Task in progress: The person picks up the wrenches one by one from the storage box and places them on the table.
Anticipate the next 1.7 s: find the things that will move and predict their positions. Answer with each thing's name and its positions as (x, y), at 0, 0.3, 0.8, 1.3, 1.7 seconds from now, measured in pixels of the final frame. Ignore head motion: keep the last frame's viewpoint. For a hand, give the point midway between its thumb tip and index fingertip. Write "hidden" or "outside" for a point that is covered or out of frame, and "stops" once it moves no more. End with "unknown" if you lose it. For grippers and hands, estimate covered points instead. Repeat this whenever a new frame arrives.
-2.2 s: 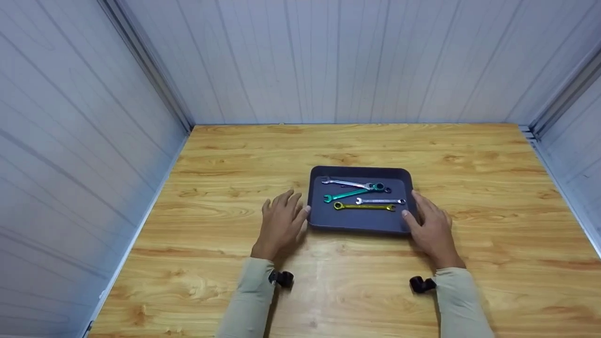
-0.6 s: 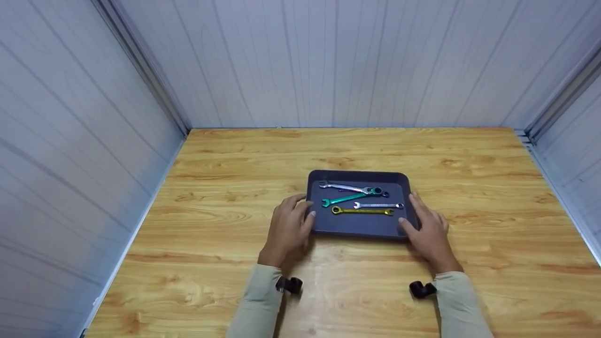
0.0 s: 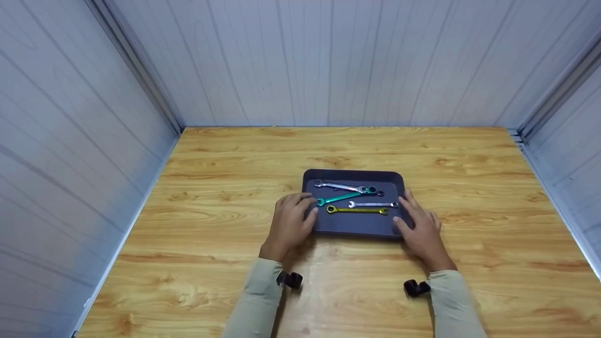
left hand: (313, 203) (317, 204) (324, 204) (329, 206) (332, 206)

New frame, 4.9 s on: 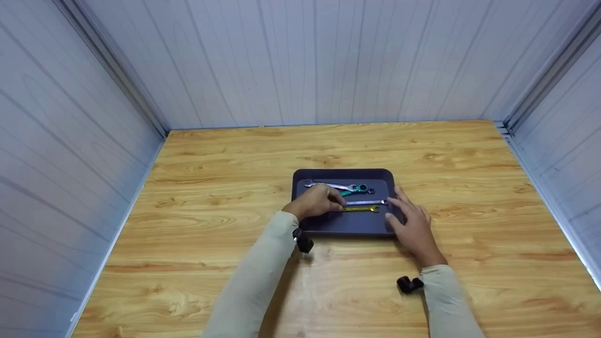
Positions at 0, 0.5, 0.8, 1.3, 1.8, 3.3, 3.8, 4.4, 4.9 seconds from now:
gold combination wrench: (349, 209) (349, 211) (349, 210) (350, 211) (349, 212) (347, 205) (346, 203) (344, 203) (341, 196)

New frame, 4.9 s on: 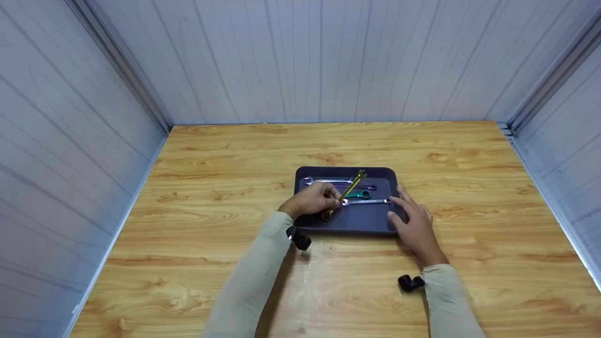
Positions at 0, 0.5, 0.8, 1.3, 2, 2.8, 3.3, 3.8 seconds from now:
gold combination wrench: (344, 194) (343, 191) (341, 190) (339, 190) (334, 187) (325, 186) (318, 185) (309, 183)
left hand: (336, 202) (338, 194) (338, 193) (335, 194) (331, 193) (321, 189) (315, 186) (306, 185)

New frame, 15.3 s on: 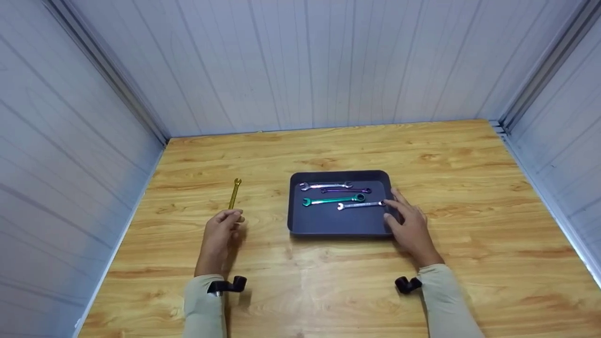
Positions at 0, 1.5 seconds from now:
left hand: (238, 211) (271, 207)

